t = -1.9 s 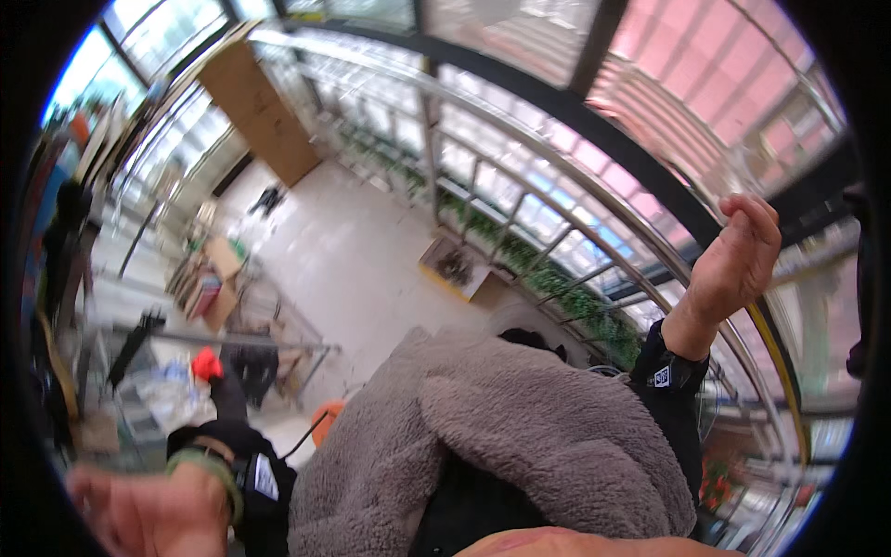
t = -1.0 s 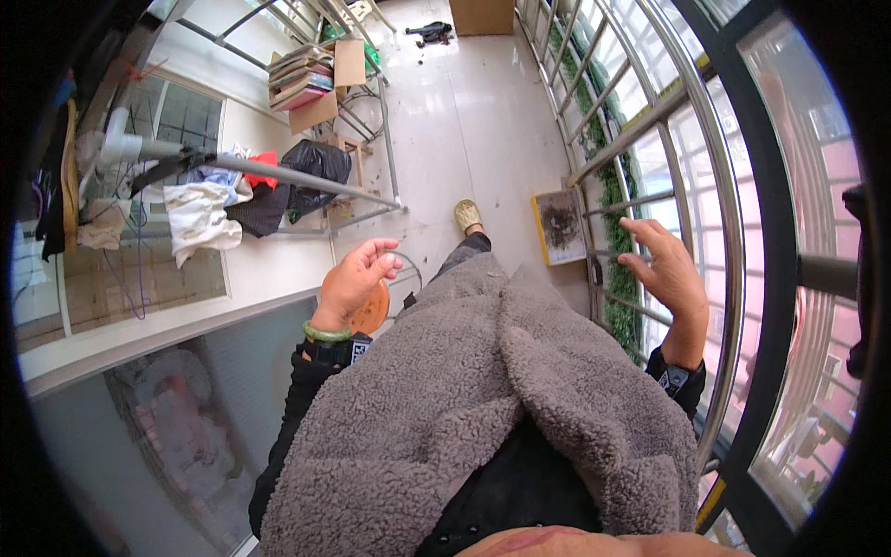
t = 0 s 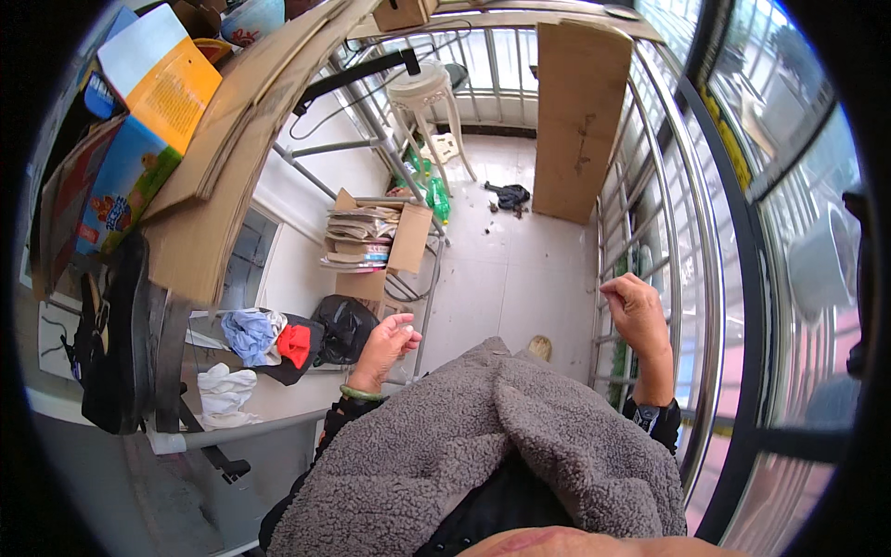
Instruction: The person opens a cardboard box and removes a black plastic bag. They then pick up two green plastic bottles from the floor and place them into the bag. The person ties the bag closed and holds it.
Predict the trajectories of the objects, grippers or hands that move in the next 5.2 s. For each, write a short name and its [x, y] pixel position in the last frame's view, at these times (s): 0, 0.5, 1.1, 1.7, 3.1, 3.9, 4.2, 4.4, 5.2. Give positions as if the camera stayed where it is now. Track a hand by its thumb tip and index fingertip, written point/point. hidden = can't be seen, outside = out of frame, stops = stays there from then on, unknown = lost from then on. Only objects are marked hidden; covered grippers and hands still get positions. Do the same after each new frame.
black wire clothes hanger: [355, 92] [355, 92] [355, 92] [380, 125] [431, 167] [422, 204] [395, 231] [371, 245] [249, 358]
left hand: [410, 329]/[412, 319] [408, 282]/[413, 274] [348, 179]/[347, 172] [351, 92]/[327, 81] [402, 181]/[379, 182] [409, 194]/[377, 203] [405, 249]/[383, 260] [405, 277]/[394, 281] [395, 421]/[391, 416]
right hand: [611, 296]/[608, 286] [558, 188]/[560, 188] [480, 38]/[470, 16] [428, 35]/[406, 32] [462, 96]/[454, 101] [438, 146]/[434, 148] [416, 162]/[412, 165] [390, 186]/[387, 190] [268, 320]/[262, 329]

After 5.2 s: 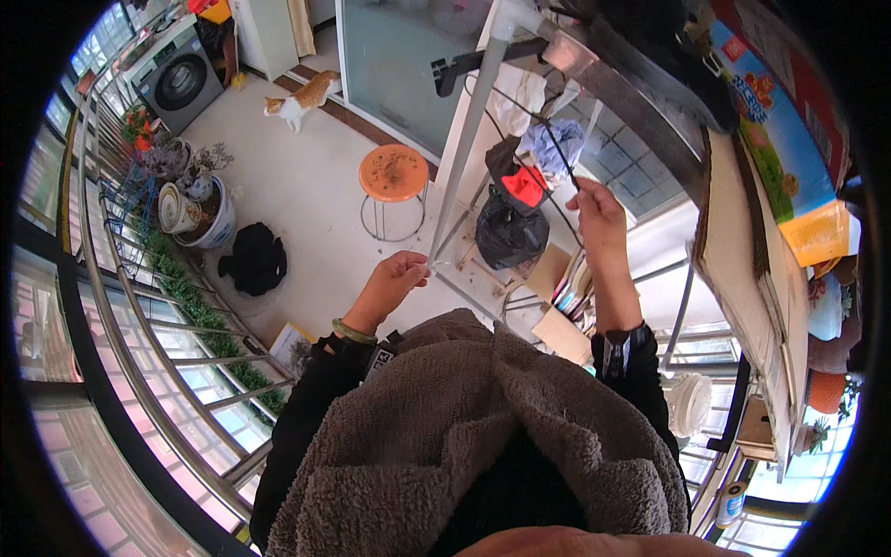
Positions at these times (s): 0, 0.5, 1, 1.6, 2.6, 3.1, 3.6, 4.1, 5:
black wire clothes hanger: [547, 146] [526, 149] [508, 112] [527, 127] [601, 220] stops
large open brown cardboard box: [857, 249] [857, 249] [857, 249] [857, 249] [857, 249] [857, 249] [855, 207] [853, 193] hidden
left hand: [422, 264]/[427, 260] [564, 192]/[553, 162] [485, 126]/[489, 87] [502, 87]/[520, 76] unknown
right hand: [581, 193]/[574, 180] [545, 265]/[545, 233] [582, 307]/[580, 289] [608, 342]/[609, 324] [835, 427]/[835, 421] unknown

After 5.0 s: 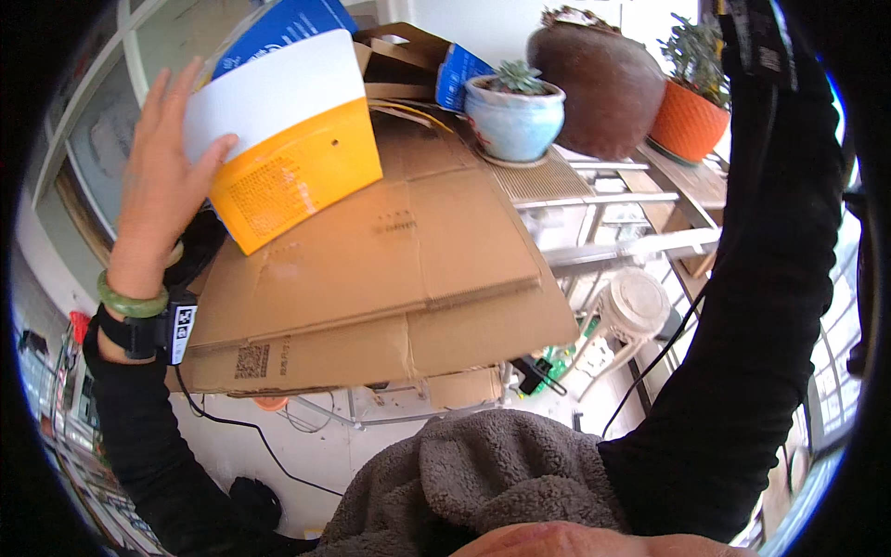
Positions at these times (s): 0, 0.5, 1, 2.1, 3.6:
large open brown cardboard box: hidden hidden [774, 370] [788, 351] [790, 370]
black plastic bag: hidden hidden [799, 417] [779, 365] [799, 362]
small brown cardboard box: hidden hidden hidden [777, 322] [799, 312]
left hand: [211, 128]/[196, 58] [243, 396]/[234, 261] [553, 475]/[576, 454] [748, 354]/[762, 308] [787, 290]/[766, 264]

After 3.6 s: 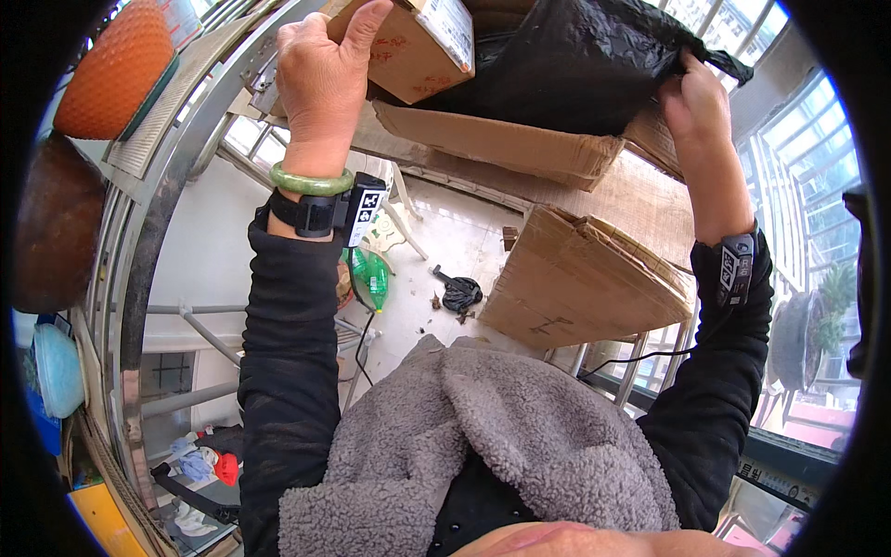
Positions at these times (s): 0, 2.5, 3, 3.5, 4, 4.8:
black plastic bag: [585, 70] [618, 212] [339, 331] [335, 344] [351, 341] [382, 363]
left hand: [410, 18]/[345, 28] [132, 384]/[88, 237] [317, 316]/[299, 281] [271, 319]/[273, 314] [279, 328]/[288, 325] [321, 375]/[323, 379]

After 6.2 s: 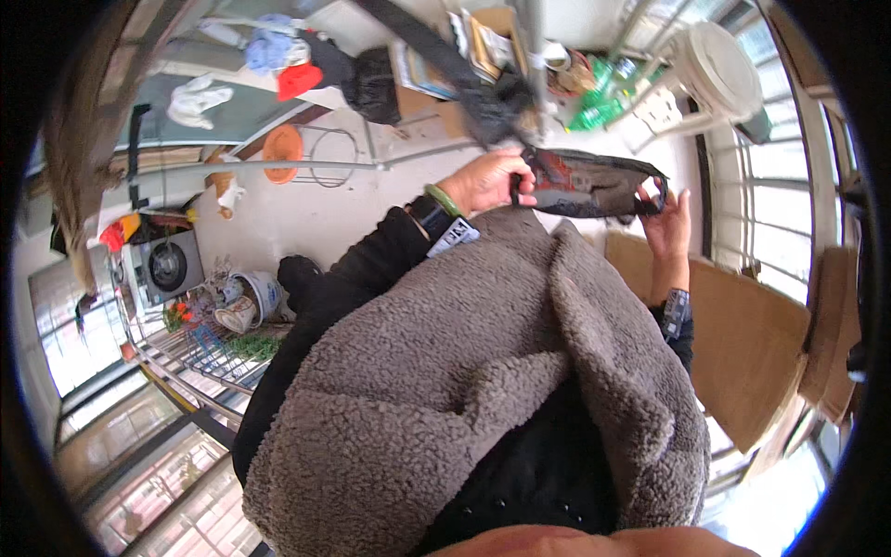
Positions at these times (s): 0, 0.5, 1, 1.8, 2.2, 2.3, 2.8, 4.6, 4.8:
black plastic bag: [588, 184] [543, 179] [582, 186] [605, 173] [597, 172] [596, 176] [589, 159] [579, 138] [583, 149]
green plastic bottle: [596, 114] [596, 114] [596, 114] [596, 114] [596, 114] [596, 114] [596, 114] [595, 166] [578, 159]
left hand: [530, 168]/[538, 158] [484, 153]/[490, 151] [535, 148]/[539, 150] [573, 158]/[571, 160] [567, 159]/[567, 158] [563, 161]/[564, 157] [574, 155]/[575, 148] [562, 131]/[562, 121] [568, 140]/[569, 133]
right hand: [685, 189]/[658, 180] [620, 167]/[613, 166] [645, 187]/[641, 190] [652, 169]/[652, 171] [637, 157]/[635, 160] [629, 152]/[628, 155] [594, 117]/[595, 119] [626, 183]/[623, 172] [593, 167]/[595, 151]

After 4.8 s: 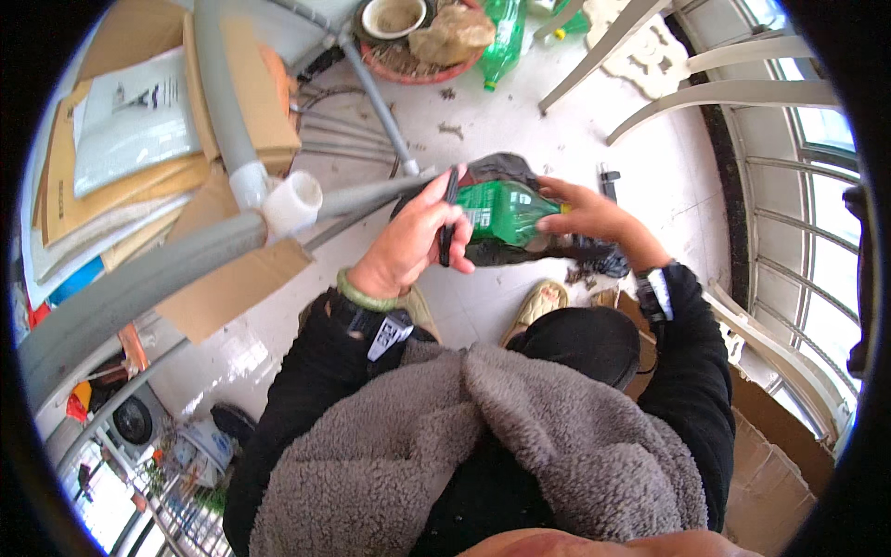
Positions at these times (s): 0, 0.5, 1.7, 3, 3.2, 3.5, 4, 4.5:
black plastic bag: [508, 209] [514, 192] [506, 210] [510, 225] [523, 218] [528, 202] stops
green plastic bottle: [504, 214] [504, 217] [501, 208] hidden hidden hidden [463, 212] [470, 213]
green plastic bottle: [503, 39] [503, 39] [565, 110] [506, 202] [514, 195] [516, 183] stops
white ornate plant stand: [661, 63] [661, 63] [661, 63] [661, 63] [661, 63] [661, 63] [661, 63] outside
left hand: [457, 207]/[463, 172] [422, 198]/[435, 173] [444, 187]/[441, 156] [420, 194]/[437, 177] [418, 190]/[436, 175] [413, 187]/[434, 176] [425, 192]/[425, 194] [433, 189]/[423, 196]
right hand: [542, 225]/[539, 177] [564, 192]/[574, 163] [634, 159]/[634, 142] [602, 177]/[606, 166] [610, 172]/[612, 160] [615, 160]/[613, 140] [672, 128]/[686, 137] [690, 70]/[689, 73]

